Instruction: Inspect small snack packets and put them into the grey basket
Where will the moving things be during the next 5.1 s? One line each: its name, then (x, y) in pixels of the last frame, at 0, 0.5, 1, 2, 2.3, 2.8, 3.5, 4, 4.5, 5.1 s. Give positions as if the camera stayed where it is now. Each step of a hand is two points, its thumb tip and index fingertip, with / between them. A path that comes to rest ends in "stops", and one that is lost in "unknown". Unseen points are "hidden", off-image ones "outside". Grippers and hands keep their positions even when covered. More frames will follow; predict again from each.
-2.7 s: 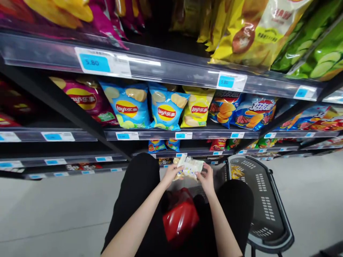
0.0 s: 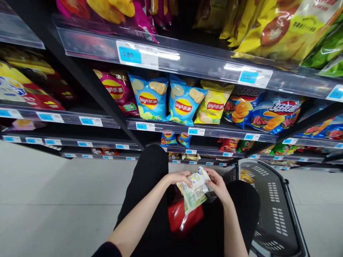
small cream snack packet with blue logo: (197, 183) (201, 166) (201, 166) (199, 167) (198, 168) (197, 172) (196, 173) (195, 173) (196, 171) (197, 170)
left hand: (191, 186)/(194, 180) (191, 161)/(192, 153) (194, 166)/(195, 152) (193, 162)/(195, 165) (192, 163)/(192, 166) (190, 164)/(188, 168) (192, 165)/(190, 167) (192, 164)/(190, 168) (191, 165)/(189, 166) (192, 163)/(187, 164)
right hand: (206, 179)/(205, 170) (212, 171)/(212, 167) (209, 172)/(209, 167) (210, 171)/(206, 171) (209, 170)/(206, 173) (207, 171)/(205, 175) (206, 170)/(205, 176) (204, 172)/(202, 176) (206, 172)/(206, 175) (208, 170)/(212, 170)

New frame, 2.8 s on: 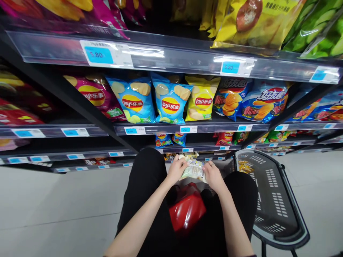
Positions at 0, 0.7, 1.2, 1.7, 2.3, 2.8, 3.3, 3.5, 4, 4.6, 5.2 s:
small cream snack packet with blue logo: (194, 170) (193, 171) (192, 171) (193, 170) (194, 168) (193, 169) (195, 169) (195, 169) (193, 166) (236, 204) (260, 204)
small cream snack packet with blue logo: hidden hidden hidden hidden hidden hidden hidden hidden (182, 177) (214, 213) (224, 176)
left hand: (187, 163)/(185, 167) (189, 163)/(186, 166) (188, 163)/(187, 167) (187, 163)/(185, 165) (188, 162)/(183, 163) (187, 160)/(185, 165) (187, 158)/(183, 167) (184, 156)/(182, 166) (183, 159)/(185, 166) (225, 200)/(215, 211) (227, 166)/(210, 153)
right hand: (204, 167)/(202, 172) (203, 167)/(202, 173) (200, 169)/(199, 173) (202, 169)/(203, 171) (204, 167)/(209, 166) (206, 167)/(207, 167) (205, 167)/(204, 171) (206, 167)/(206, 174) (207, 169)/(203, 168) (259, 214)/(252, 217) (267, 204)/(268, 207)

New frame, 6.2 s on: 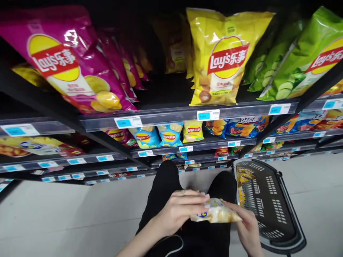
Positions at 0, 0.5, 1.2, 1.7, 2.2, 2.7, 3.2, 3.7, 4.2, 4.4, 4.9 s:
small cream snack packet with blue logo: (215, 212) (172, 217) (175, 215) (178, 214) (180, 208) (179, 200) (178, 203) (170, 205) (165, 214) (166, 205) (172, 215)
left hand: (198, 213)/(211, 212) (158, 222)/(168, 199) (166, 216)/(166, 217) (176, 220)/(173, 215) (175, 209)/(176, 209) (173, 201)/(162, 198) (171, 195)/(173, 204) (165, 193)/(164, 203) (160, 200)/(161, 207) (157, 197)/(158, 203) (164, 205)/(163, 211)
right hand: (230, 211)/(223, 205) (191, 221)/(190, 208) (184, 219)/(186, 220) (184, 216)/(187, 216) (187, 212)/(185, 213) (183, 211)/(185, 212) (185, 223)/(176, 230) (175, 228)/(168, 235) (173, 235)/(166, 243) (178, 223)/(175, 230) (182, 232)/(181, 241)

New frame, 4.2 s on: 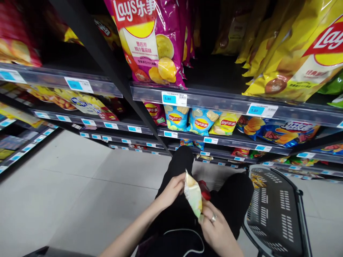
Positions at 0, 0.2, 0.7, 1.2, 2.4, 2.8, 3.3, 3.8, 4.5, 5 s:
small cream snack packet with blue logo: (193, 194) (193, 186) (198, 197) (193, 193) (203, 194) (210, 203) (213, 192) stops
left hand: (188, 180)/(188, 187) (184, 176)/(185, 182) (190, 185)/(188, 190) (190, 181)/(188, 188) (193, 198)/(197, 196) (190, 186)/(195, 191) (197, 175)/(197, 178) (204, 187)/(201, 186) (200, 187)/(194, 187) (199, 184)/(196, 185)
right hand: (201, 215)/(193, 220) (204, 206)/(201, 211) (208, 215)/(209, 224) (203, 218)/(198, 226) (218, 195)/(222, 187) (231, 205)/(224, 208) (236, 209)/(230, 200) (230, 198)/(229, 192) (230, 201)/(229, 206) (238, 215)/(235, 212)

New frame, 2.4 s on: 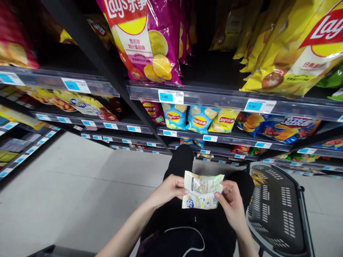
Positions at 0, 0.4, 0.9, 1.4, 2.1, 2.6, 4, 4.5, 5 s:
small cream snack packet with blue logo: (202, 191) (209, 201) (212, 189) (212, 191) (210, 189) (212, 189) hidden (249, 202) (249, 202)
left hand: (191, 195)/(196, 194) (188, 184)/(193, 189) (195, 173)/(195, 175) (202, 184)/(199, 183) (198, 185)/(193, 184) (196, 181)/(193, 183) (212, 168)/(210, 168) (211, 157)/(210, 159) unknown
right hand: (217, 192)/(221, 184) (229, 202)/(222, 204) (235, 205)/(228, 196) (228, 195)/(228, 188) (228, 198)/(227, 203) (236, 211)/(233, 208) unknown

